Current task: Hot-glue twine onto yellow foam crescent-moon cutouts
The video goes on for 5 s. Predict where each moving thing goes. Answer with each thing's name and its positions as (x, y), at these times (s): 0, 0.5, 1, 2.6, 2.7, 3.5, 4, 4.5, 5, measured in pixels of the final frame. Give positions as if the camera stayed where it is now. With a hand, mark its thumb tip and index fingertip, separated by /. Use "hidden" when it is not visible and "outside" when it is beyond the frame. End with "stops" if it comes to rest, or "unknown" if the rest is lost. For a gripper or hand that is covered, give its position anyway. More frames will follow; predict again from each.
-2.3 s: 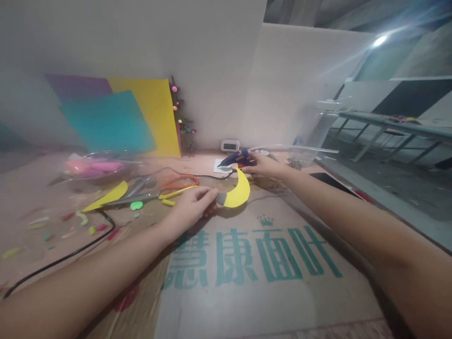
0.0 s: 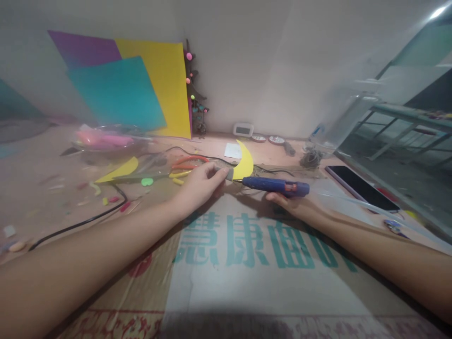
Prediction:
yellow foam crescent moon with twine-wrapped tip: (245, 165) (244, 166) (244, 166) (246, 165) (246, 164) (248, 165) (248, 165) (255, 165) (256, 177)
blue hot glue gun: (277, 186) (276, 187) hidden (277, 186) (277, 185) (279, 183) (280, 182) (281, 179) (294, 124)
left hand: (229, 169)/(222, 182) (230, 169)/(222, 183) (230, 169)/(222, 182) (230, 169)/(222, 183) (230, 169)/(222, 182) (231, 171)/(223, 184) (234, 173)/(226, 184) (235, 175)/(227, 186) (236, 178)/(228, 189)

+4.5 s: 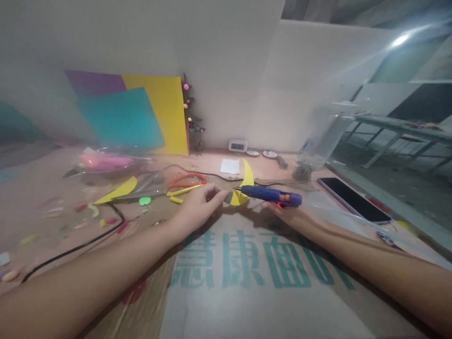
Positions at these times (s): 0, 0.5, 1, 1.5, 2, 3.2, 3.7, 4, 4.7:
yellow foam crescent moon with twine-wrapped tip: (247, 182) (249, 193) (249, 188) (242, 169) (233, 162) (253, 196) (267, 209) (265, 209) (257, 188)
blue hot glue gun: (272, 195) (279, 145) (260, 152) (245, 158) stops
length of jute twine: hidden hidden hidden hidden (251, 189) (245, 187) (250, 193) (248, 198) hidden
left hand: (229, 192)/(222, 203) (231, 194)/(223, 206) (229, 192)/(224, 203) (225, 182)/(221, 194) (220, 179)/(218, 191) (233, 199)/(228, 210) (238, 210)/(234, 221) (238, 208)/(234, 220) (231, 196)/(225, 207)
right hand: (260, 201)/(262, 202) (273, 150)/(269, 162) unknown

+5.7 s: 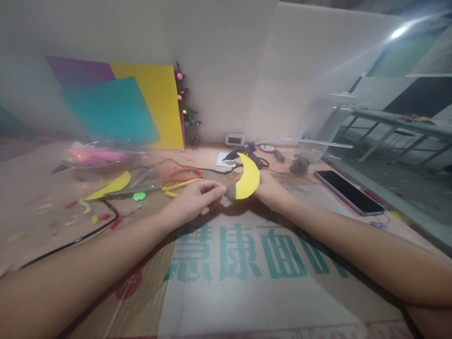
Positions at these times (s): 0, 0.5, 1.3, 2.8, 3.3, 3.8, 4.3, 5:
yellow foam crescent moon with twine-wrapped tip: (249, 177) (238, 164) (234, 168) (240, 169) (238, 172) (240, 169) (240, 170) (244, 167)
left hand: (226, 188)/(219, 201) (222, 184)/(220, 191) (226, 187)/(224, 194) (226, 186)/(222, 191) (225, 187)/(220, 196) (224, 185)/(221, 193) stops
right hand: (238, 187)/(235, 184) (242, 173)/(246, 185) (238, 179)/(242, 191) (232, 188)/(232, 195) (231, 190)/(231, 196) (233, 188)/(231, 193) (234, 187)/(232, 194) (237, 181)/(234, 188)

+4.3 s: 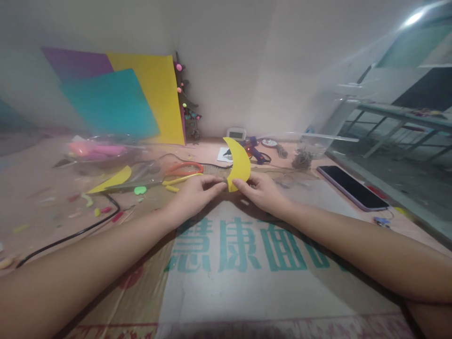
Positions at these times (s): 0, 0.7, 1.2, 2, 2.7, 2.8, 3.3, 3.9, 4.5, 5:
yellow foam crescent moon with twine-wrapped tip: (241, 164) (245, 161) (248, 155) (247, 157) (248, 161) (248, 161) (248, 162) (235, 154) (246, 159) (246, 159)
left hand: (227, 186)/(227, 187) (228, 183)/(224, 186) (223, 177)/(221, 192) (219, 177)/(214, 191) (228, 184)/(223, 193) (229, 185)/(223, 194) (226, 182)/(221, 192) (216, 170)/(213, 180) (224, 180)/(222, 188) (223, 177)/(221, 179)
right hand: (234, 181)/(233, 188) (237, 175)/(234, 182) (236, 174)/(240, 185) (238, 175)/(241, 185) (233, 181)/(239, 187) (233, 181)/(239, 188) (235, 173)/(240, 184) (238, 169)/(245, 182) (241, 167)/(241, 170) (250, 160)/(244, 171)

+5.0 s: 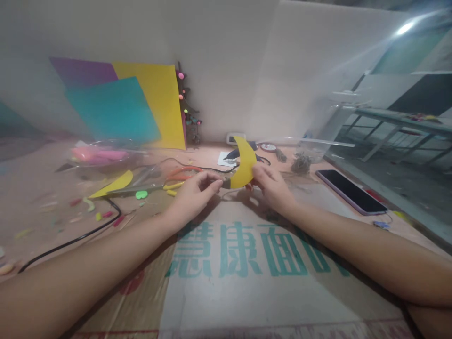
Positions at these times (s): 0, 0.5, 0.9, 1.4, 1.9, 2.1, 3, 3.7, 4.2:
yellow foam crescent moon with twine-wrapped tip: (246, 164) (240, 215) (238, 215) (244, 216) (253, 207) (249, 213) (240, 216) stops
blue hot glue gun: (252, 147) (252, 147) (252, 147) (252, 147) (243, 150) (247, 142) (268, 192) (259, 201) (254, 202)
length of jute twine: hidden (235, 183) (236, 191) (249, 208) (252, 198) (251, 205) (238, 210) stops
left hand: (223, 182)/(222, 184) (225, 187)/(225, 184) (223, 186)/(226, 183) (226, 187)/(223, 186) (227, 187)/(224, 193) (226, 187)/(222, 197) (225, 185)/(219, 195) stops
right hand: (250, 166)/(244, 175) (237, 186)/(228, 176) (247, 189)/(242, 193) (260, 160)/(259, 156) (242, 161)/(249, 159) (247, 156)/(250, 159) (265, 198)/(268, 197) (257, 206)/(267, 206) (254, 208)/(266, 208)

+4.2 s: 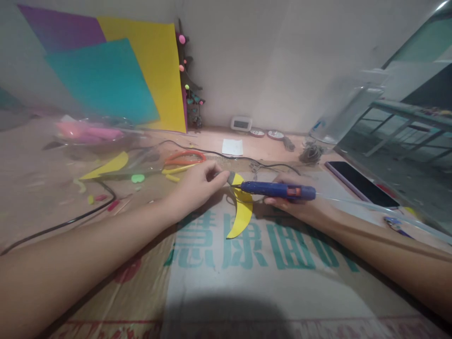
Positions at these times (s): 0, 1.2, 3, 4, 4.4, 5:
blue hot glue gun: (278, 190) (280, 188) (283, 182) (270, 133) (246, 137) (248, 136)
length of jute twine: (242, 202) (242, 203) (246, 204) (249, 207) (252, 206) (251, 202)
right hand: (262, 198)/(274, 198) (263, 196)/(273, 195) (266, 189)/(276, 191) (266, 137)/(265, 148) (243, 144)/(250, 150) (263, 155)/(255, 151)

